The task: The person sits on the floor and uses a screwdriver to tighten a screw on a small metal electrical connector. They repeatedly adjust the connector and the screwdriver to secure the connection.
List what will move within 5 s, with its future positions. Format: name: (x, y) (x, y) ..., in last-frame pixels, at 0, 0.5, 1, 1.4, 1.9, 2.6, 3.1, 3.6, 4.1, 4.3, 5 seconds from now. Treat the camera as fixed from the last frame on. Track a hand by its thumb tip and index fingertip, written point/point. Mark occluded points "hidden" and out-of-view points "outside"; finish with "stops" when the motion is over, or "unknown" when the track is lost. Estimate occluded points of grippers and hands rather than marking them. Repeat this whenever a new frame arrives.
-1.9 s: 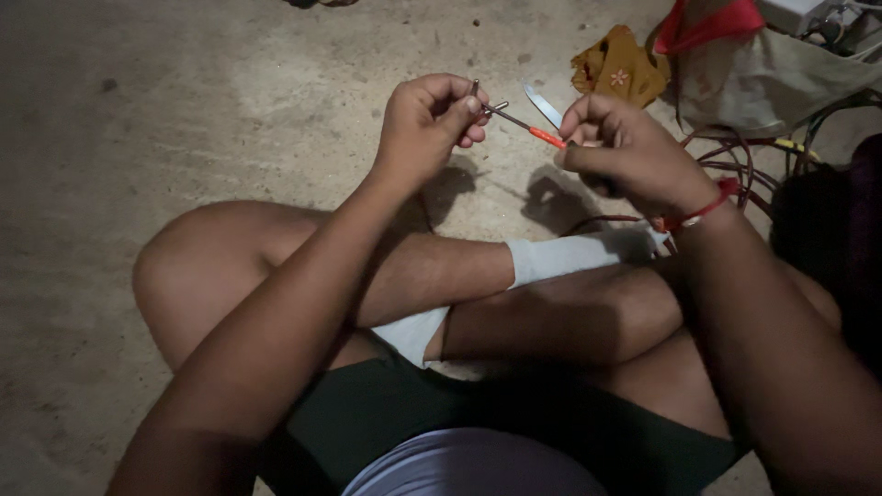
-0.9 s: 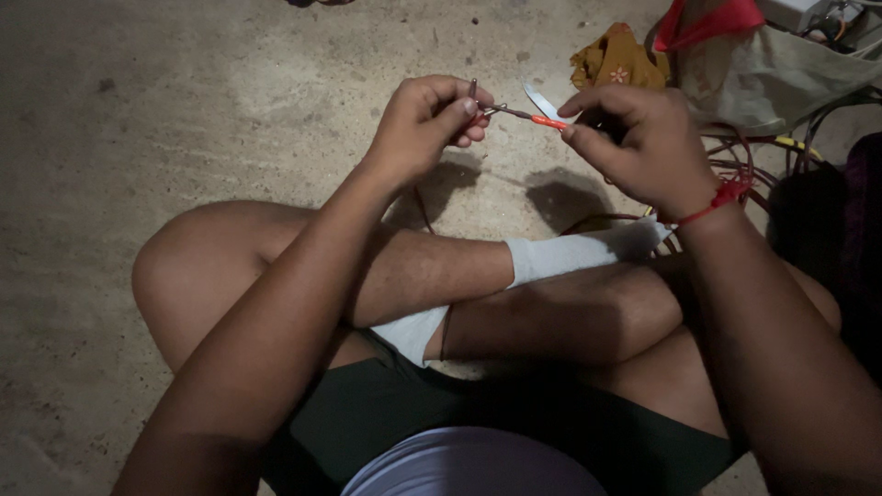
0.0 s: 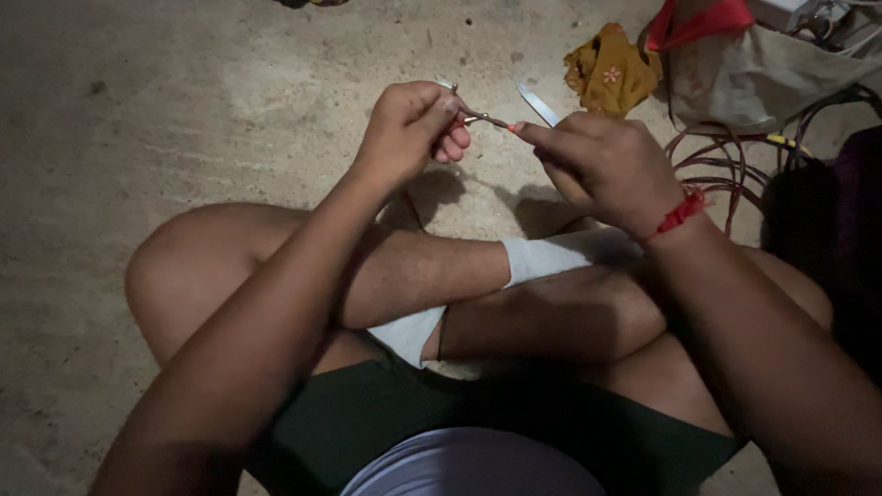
screwdriver with orange sleeve and dark handle: (518, 130) (528, 147) (527, 147) (512, 135) (532, 152) (520, 132) (531, 149) (537, 152) (513, 134) (522, 144) (528, 145)
right hand: (544, 158)/(517, 129) (541, 155)/(520, 138) (527, 159)/(531, 148) (532, 159)/(518, 134) (549, 152)/(519, 140) (538, 151)/(530, 132) (545, 152)/(525, 140) (557, 146)/(545, 147) (533, 158)/(513, 135) (532, 154)/(511, 132) (539, 158)/(538, 138)

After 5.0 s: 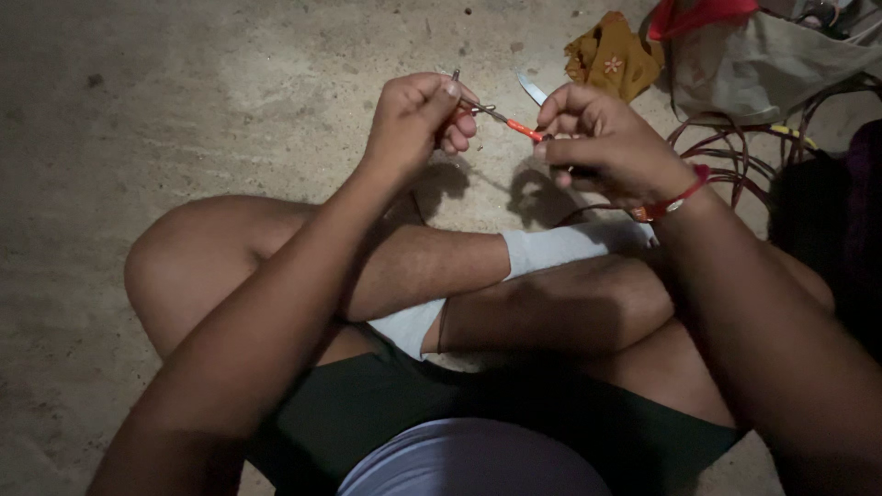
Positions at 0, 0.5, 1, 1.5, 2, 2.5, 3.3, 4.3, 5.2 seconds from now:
right hand: (543, 147)/(541, 127) (538, 140)/(518, 118) (552, 137)/(521, 126) (543, 155)/(549, 131) (531, 141)/(516, 116) (548, 138)/(521, 123) (554, 132)/(520, 125) (520, 143)/(501, 112) (540, 137)/(506, 120)

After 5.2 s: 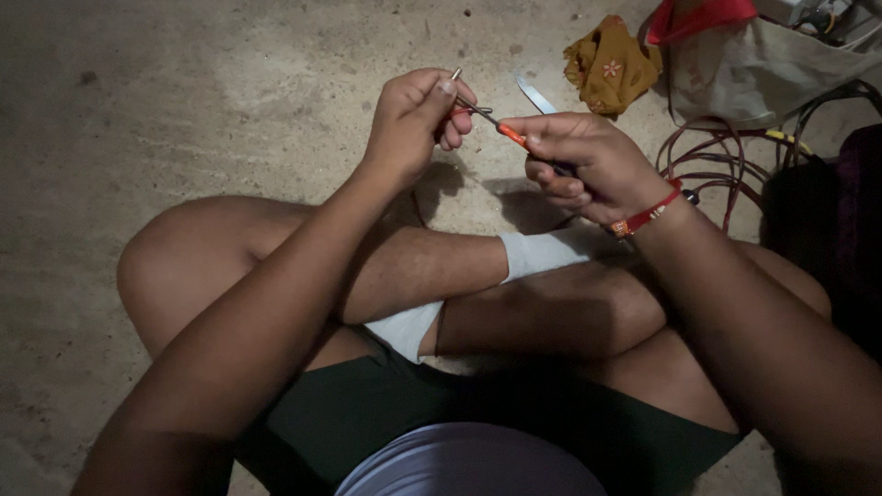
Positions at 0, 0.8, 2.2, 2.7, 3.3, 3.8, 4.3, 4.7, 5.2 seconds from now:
screwdriver with orange sleeve and dark handle: (521, 141) (535, 126) (538, 118) (532, 122) (532, 121) (517, 121) (518, 126) (521, 135) (521, 133)
metal pin connector on red wire: (462, 102) (452, 88) (466, 79) (461, 86) (459, 89) (459, 95) (458, 95) (459, 97) (462, 90)
left hand: (448, 80)/(469, 102) (447, 90)/(463, 87) (449, 71)/(472, 72) (446, 70)/(475, 75) (445, 73)/(470, 88) (445, 74)/(469, 98) (442, 71)/(471, 90) stops
right hand: (537, 143)/(503, 126) (538, 134)/(520, 123) (546, 124)/(528, 121) (543, 127)/(530, 117) (532, 138)/(535, 115) (527, 145)/(514, 116) (524, 142)/(510, 114) (526, 141)/(507, 122) (541, 132)/(520, 134)

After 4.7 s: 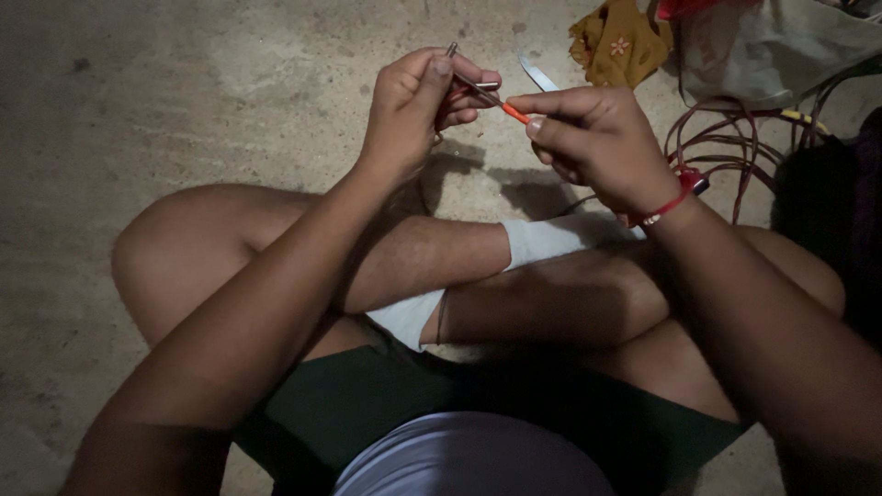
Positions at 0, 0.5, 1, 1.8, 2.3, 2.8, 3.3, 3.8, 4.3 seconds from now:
screwdriver with orange sleeve and dark handle: (525, 120) (525, 118) (511, 93) (518, 105) (522, 116) (525, 117) (527, 119) (533, 110) (538, 111)
left hand: (441, 54)/(473, 73) (441, 47)/(473, 65) (430, 46)/(467, 59) (439, 50)/(471, 69) (439, 51)/(471, 71) (442, 48)/(472, 68) (444, 49)/(474, 71) (438, 44)/(481, 54) (441, 62)/(483, 57)
right hand: (530, 126)/(511, 106) (547, 117)/(525, 118) (530, 123)/(519, 95) (529, 122)/(518, 99) (533, 126)/(514, 104) (544, 119)/(514, 105) (550, 118)/(518, 107) (554, 109)/(527, 104) (559, 106)/(534, 105)

